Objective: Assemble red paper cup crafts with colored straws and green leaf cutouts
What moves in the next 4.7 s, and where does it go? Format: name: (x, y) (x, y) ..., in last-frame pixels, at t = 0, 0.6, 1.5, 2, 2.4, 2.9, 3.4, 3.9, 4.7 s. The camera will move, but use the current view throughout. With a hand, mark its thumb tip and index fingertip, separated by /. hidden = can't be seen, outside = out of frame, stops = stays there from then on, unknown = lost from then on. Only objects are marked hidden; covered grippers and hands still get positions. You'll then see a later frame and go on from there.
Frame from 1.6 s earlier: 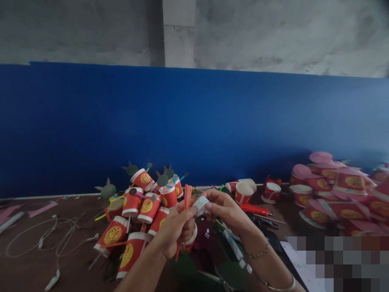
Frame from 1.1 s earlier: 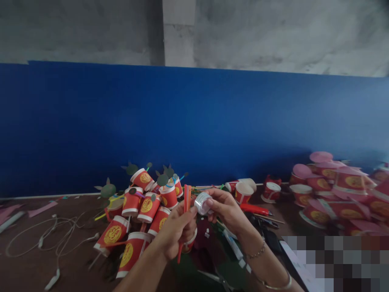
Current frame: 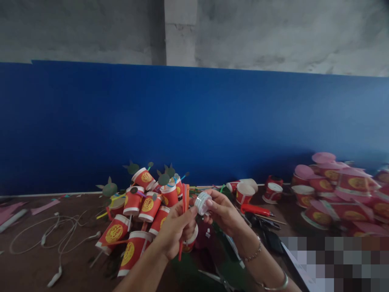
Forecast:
roll of clear tape: (203, 203) (203, 210) stops
right hand: (206, 201)/(204, 198) (207, 211)/(203, 206) (205, 214)/(197, 205) (207, 211)/(195, 206) (205, 211)/(199, 206) (207, 209)/(201, 202) (209, 210)/(201, 205) stops

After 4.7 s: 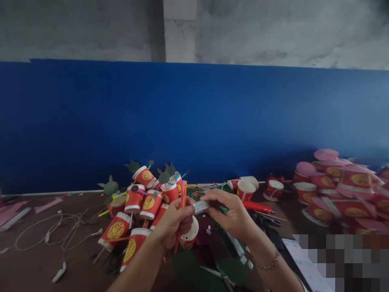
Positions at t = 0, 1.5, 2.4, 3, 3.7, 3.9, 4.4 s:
bundle of red straws: (183, 201) (181, 200) (195, 201) (201, 211) (197, 205) (197, 203) (201, 209)
roll of clear tape: (201, 207) (200, 203) (214, 191) stops
left hand: (196, 206)/(190, 208) (197, 202)/(193, 206) (200, 201)/(203, 208) (209, 208)/(211, 217) (204, 205)/(206, 212) (205, 204)/(206, 211) (209, 207)/(211, 217)
right hand: (208, 207)/(201, 202) (202, 209)/(196, 199) (208, 190)/(207, 184) (205, 197)/(205, 183) (207, 196)/(207, 182) (207, 198)/(206, 184) (205, 194)/(208, 183)

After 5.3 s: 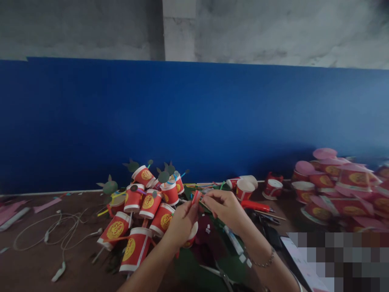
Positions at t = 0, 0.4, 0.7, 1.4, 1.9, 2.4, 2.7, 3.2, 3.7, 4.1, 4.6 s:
bundle of red straws: (194, 201) (197, 202) (197, 203) (195, 202) (192, 200) (191, 200) (198, 207) (206, 222) (205, 227) (200, 214) (198, 212)
roll of clear tape: (205, 204) (205, 203) (205, 202) (205, 201) (205, 202) (208, 205) (207, 208) (201, 211) (201, 211) (203, 203) (203, 203)
left hand: (202, 200)/(201, 213) (198, 204)/(198, 216) (195, 206)/(198, 214) (194, 205)/(197, 211) (200, 200)/(197, 212) (197, 200)/(195, 212) (202, 210)/(198, 224) (210, 225)/(207, 242) (204, 230)/(207, 246) (202, 216)/(201, 223) (205, 212)/(204, 222)
right hand: (204, 198)/(205, 209) (201, 199)/(200, 209) (199, 198)/(201, 211) (199, 201)/(198, 198) (203, 202)/(202, 194) (207, 208)/(202, 198) (209, 211)/(199, 194) (207, 206)/(197, 198) (199, 208)/(197, 192) (201, 197)/(201, 191) (200, 199)/(200, 193)

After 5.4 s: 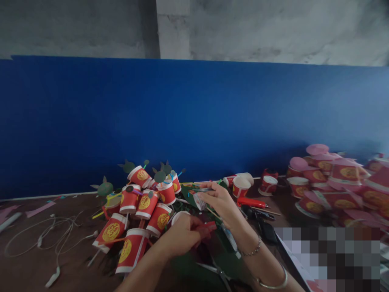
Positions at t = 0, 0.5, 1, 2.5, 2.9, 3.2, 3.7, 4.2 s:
bundle of red straws: (204, 228) (197, 215) (186, 202) (185, 200) (186, 199) (186, 197) (187, 197) (199, 222)
left hand: (212, 226)/(208, 242) (205, 211)/(199, 225) (194, 198)/(189, 211) (188, 197)/(183, 210) (189, 194)/(189, 206) (189, 194)/(188, 206) (189, 196)/(190, 206) (208, 219)/(201, 234)
right hand: (197, 193)/(200, 188) (196, 198)/(196, 189) (195, 201)/(192, 194) (200, 203)/(191, 193) (198, 203)/(193, 190) (199, 203)/(192, 188) (199, 205)/(190, 198) (201, 206)/(190, 196)

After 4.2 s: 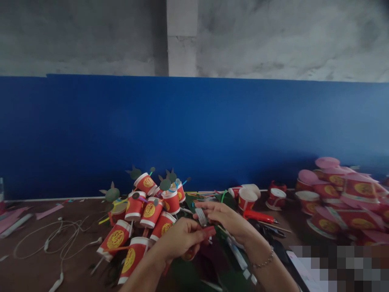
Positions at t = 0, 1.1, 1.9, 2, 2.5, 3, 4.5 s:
bundle of red straws: (204, 233) (190, 217) (190, 207) (191, 207) (196, 213) (202, 231) (199, 229)
left hand: (214, 231)/(206, 247) (198, 212)/(194, 224) (195, 206)/(190, 216) (195, 205)/(191, 216) (200, 213)/(195, 223) (209, 233)/(200, 242) (211, 231)/(203, 240)
right hand: (206, 216)/(194, 206) (201, 221)/(196, 201) (202, 216)/(197, 199) (203, 217)/(198, 200) (204, 227)/(194, 209) (204, 218)/(194, 209) (198, 217)/(194, 201)

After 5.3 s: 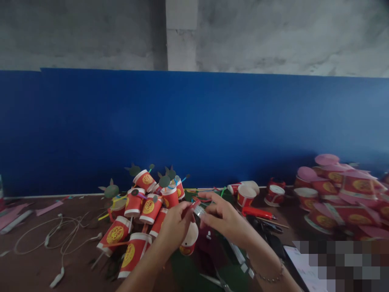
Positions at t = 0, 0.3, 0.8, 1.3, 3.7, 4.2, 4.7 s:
bundle of red straws: (190, 208) (191, 205) (189, 204) (193, 210) (184, 206) (179, 200) (183, 198)
roll of clear tape: (199, 212) (201, 216) (202, 214) (204, 227) (190, 220) (184, 210) (189, 206)
black-handled scissors: (222, 283) (222, 283) (222, 283) (222, 283) (229, 226) (218, 203) (232, 192)
left hand: (196, 206)/(197, 215) (190, 209)/(195, 208) (192, 206)/(191, 210) (199, 207)/(196, 216) (187, 207)/(191, 202) (177, 199)/(183, 198) (180, 200)/(188, 193)
right hand: (201, 216)/(198, 197) (200, 209)/(197, 198) (205, 219)/(197, 200) (203, 223)/(195, 209) (220, 218)/(215, 214) (215, 200)/(211, 204) (228, 196)/(224, 191)

